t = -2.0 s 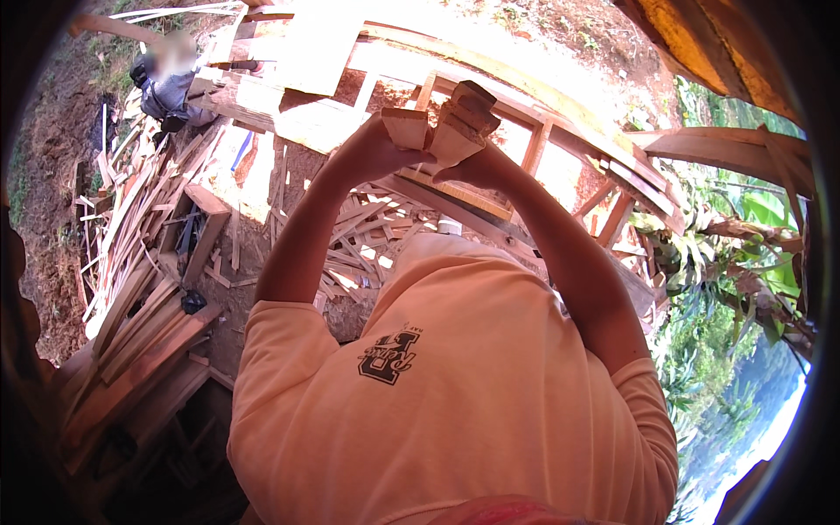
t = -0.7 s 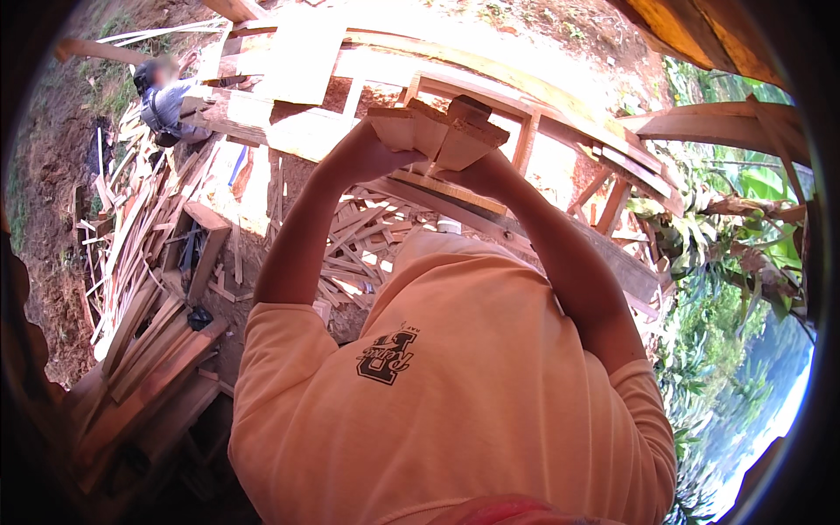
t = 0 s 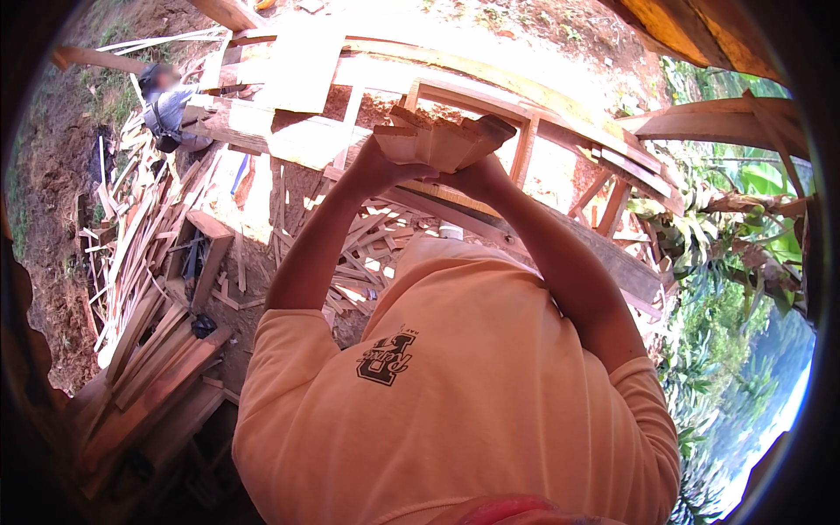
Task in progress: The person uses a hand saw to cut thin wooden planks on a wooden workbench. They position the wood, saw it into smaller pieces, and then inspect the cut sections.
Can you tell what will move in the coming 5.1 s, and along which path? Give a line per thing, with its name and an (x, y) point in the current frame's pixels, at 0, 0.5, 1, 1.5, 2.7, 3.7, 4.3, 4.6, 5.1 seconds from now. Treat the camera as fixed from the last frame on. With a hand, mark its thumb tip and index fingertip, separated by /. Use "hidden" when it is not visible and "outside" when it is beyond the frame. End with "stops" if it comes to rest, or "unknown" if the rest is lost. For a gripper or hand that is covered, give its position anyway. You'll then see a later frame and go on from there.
bundle of thin wooden planks: (441, 142) (443, 142) (451, 145) (452, 153) (459, 152) (448, 158) (451, 154) (450, 150) (447, 156)
left hand: (434, 171)/(428, 139) (434, 169)/(427, 140) (430, 169)/(426, 144) (431, 174)/(429, 157) (432, 173)/(432, 154) (424, 177)/(425, 159) stops
right hand: (428, 181)/(430, 148) (443, 183)/(438, 163) (461, 175)/(457, 164) (454, 180)/(453, 167) (477, 186)/(469, 172) (460, 185)/(460, 168) stops

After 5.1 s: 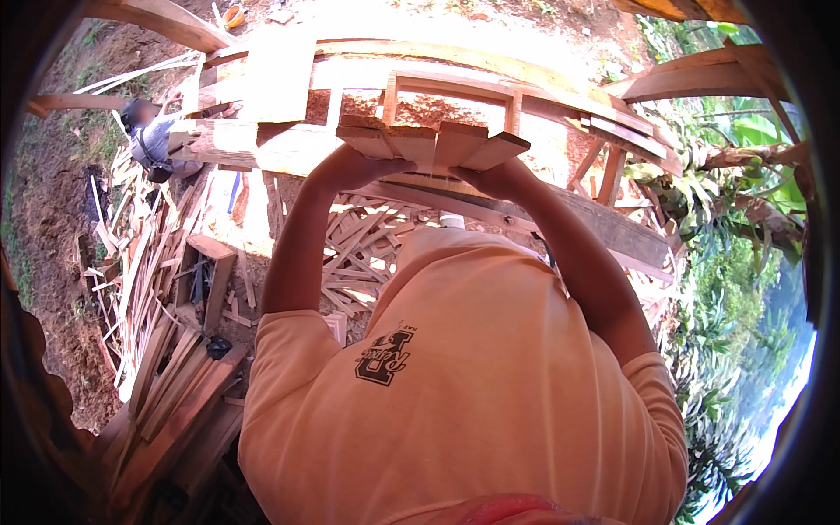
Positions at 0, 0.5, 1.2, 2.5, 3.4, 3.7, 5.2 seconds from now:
bundle of thin wooden planks: (433, 144) (437, 146) (438, 137) (451, 136) (445, 140) (441, 139) (426, 144)
left hand: (411, 169)/(409, 151) (414, 166)/(412, 147) (412, 164)/(406, 143) (418, 157)/(411, 142) (406, 167)/(403, 135) (400, 169)/(400, 139) (397, 169)/(388, 147)

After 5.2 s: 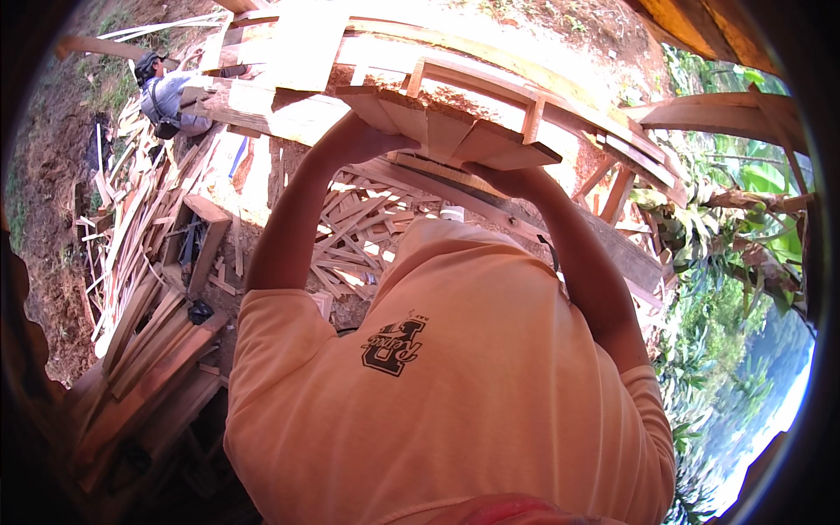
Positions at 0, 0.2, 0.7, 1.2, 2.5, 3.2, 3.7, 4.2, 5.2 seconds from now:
bundle of thin wooden planks: (446, 131) (445, 134) (444, 136) (448, 132) (493, 107) (515, 120) (520, 119) (515, 129) (509, 120)
left hand: (414, 150)/(408, 128) (414, 149)/(408, 127) (420, 151)/(417, 132) (424, 147)/(423, 131) (496, 123)/(492, 110) (484, 145)/(508, 112) (490, 148)/(480, 118) (474, 161)/(484, 128) (519, 140)/(492, 109)
right hand: (464, 166)/(468, 157) (463, 168)/(467, 157) (463, 170)/(469, 155) (465, 166)/(471, 151) (462, 168)/(468, 135) (459, 167)/(463, 142) (465, 160)/(464, 142) (461, 161)/(460, 142) (524, 155)/(525, 62)

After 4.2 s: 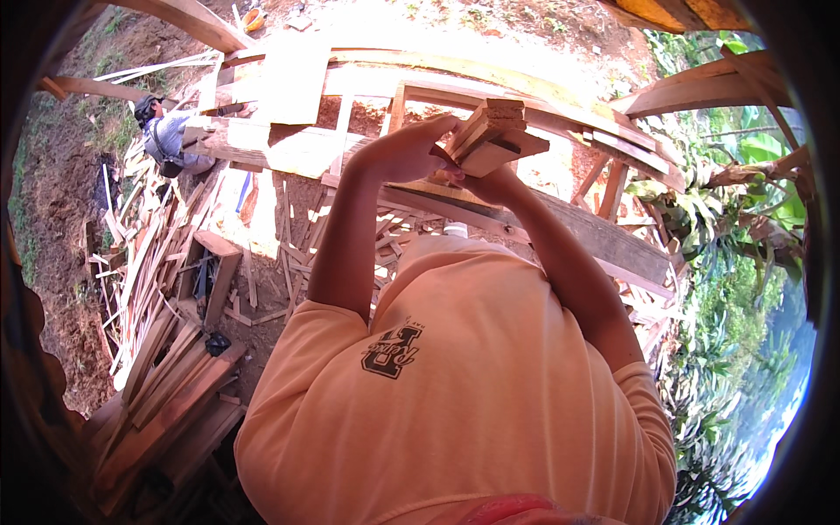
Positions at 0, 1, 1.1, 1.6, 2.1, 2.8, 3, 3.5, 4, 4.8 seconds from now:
bundle of thin wooden planks: (493, 138) (482, 130) (483, 127) (484, 126) (473, 134) (480, 142) (482, 143) (478, 146) (483, 135) (477, 133)
stack of thin wooden slats: hidden hidden hidden hidden (546, 97) (554, 126) (555, 121) (535, 122) (542, 124) (654, 149)
left hand: (455, 175)/(463, 141) (496, 148)/(465, 122) (501, 148)/(466, 116) (499, 154)/(473, 121) (509, 150)/(462, 91) (512, 164)/(494, 126) (512, 162)/(495, 121) (513, 159)/(496, 137) (509, 156)/(495, 130) (504, 154)/(495, 140)
right hand: (447, 177)/(444, 158) (487, 162)/(475, 73) (469, 167)/(450, 85) (465, 148)/(463, 111) (524, 85)/(522, 67) (516, 124)/(526, 107) (513, 119)/(527, 105) (521, 153)/(506, 117) (513, 152)/(502, 111) (670, 119)/(684, 108)

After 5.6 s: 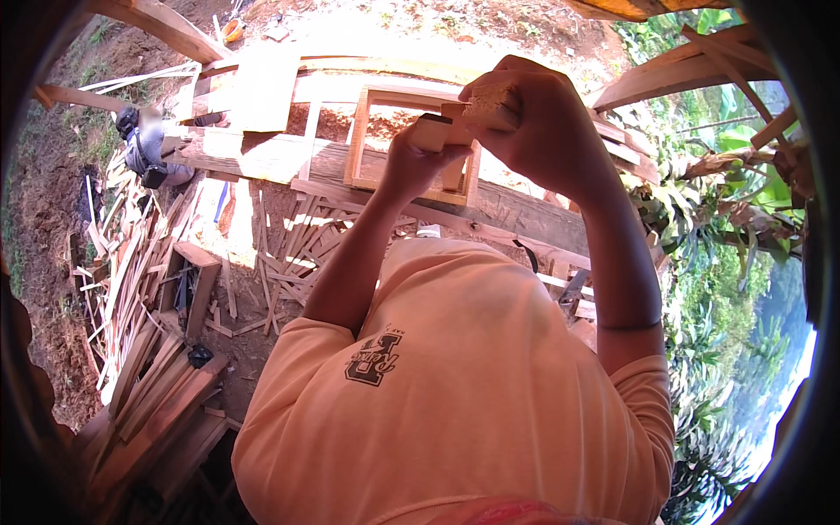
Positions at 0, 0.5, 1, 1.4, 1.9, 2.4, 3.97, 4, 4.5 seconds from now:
bundle of thin wooden planks: (440, 131) (438, 133) (442, 133) (443, 134) (442, 138) (445, 131) (429, 127) (426, 127) (419, 125)
stack of thin wooden slats: (492, 110) (501, 111) (515, 119) (513, 118) (518, 124) (555, 120) (545, 150) stops
left hand: (470, 154)/(456, 135) (461, 156)/(452, 137) (463, 158)/(449, 143) (464, 161)/(455, 140) (461, 161)/(453, 140) (462, 158)/(454, 137) (451, 150)/(449, 134) stops
right hand: (482, 116)/(484, 101) (472, 131)/(486, 116) (491, 130)/(496, 121) (479, 133)/(493, 119) (482, 140)/(492, 128) (522, 124)/(539, 110) (532, 240)/(523, 225) (531, 241)/(522, 226) (528, 203)/(543, 199)

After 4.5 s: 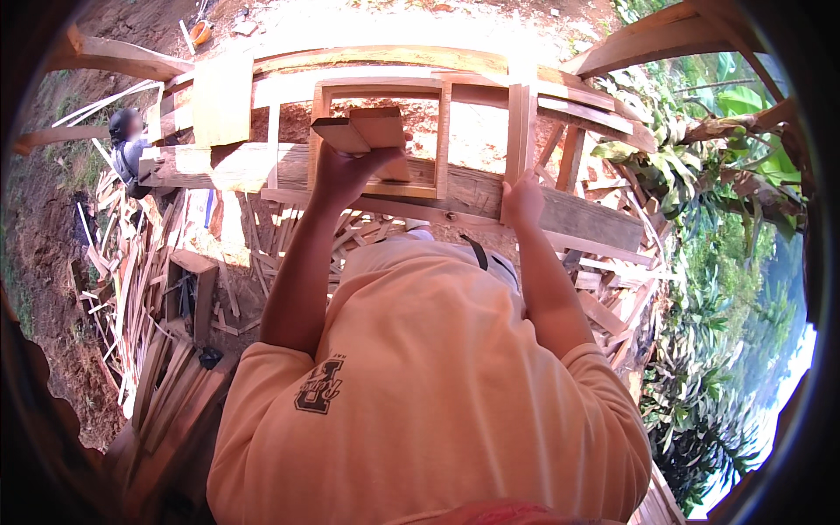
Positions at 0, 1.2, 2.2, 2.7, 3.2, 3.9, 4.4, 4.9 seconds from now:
bundle of thin wooden planks: (361, 131) (391, 123) (406, 142) (408, 149) (430, 156) (401, 177) (371, 184) (367, 200)
stack of thin wooden slats: (521, 125) (518, 144) stops
left hand: (398, 151)/(396, 130) (411, 150)/(404, 129) (406, 164)/(395, 148) (408, 168)/(393, 153) (418, 179)/(402, 157) (412, 192)/(407, 176) (403, 189)/(397, 176) (395, 196)/(393, 186)
right hand: (510, 184)/(526, 178) (450, 159)/(447, 148) (415, 173)/(417, 168) (416, 174)/(417, 167) (404, 182)/(404, 161) (411, 184)/(417, 183) (517, 194)/(530, 185) (508, 194)/(527, 191)

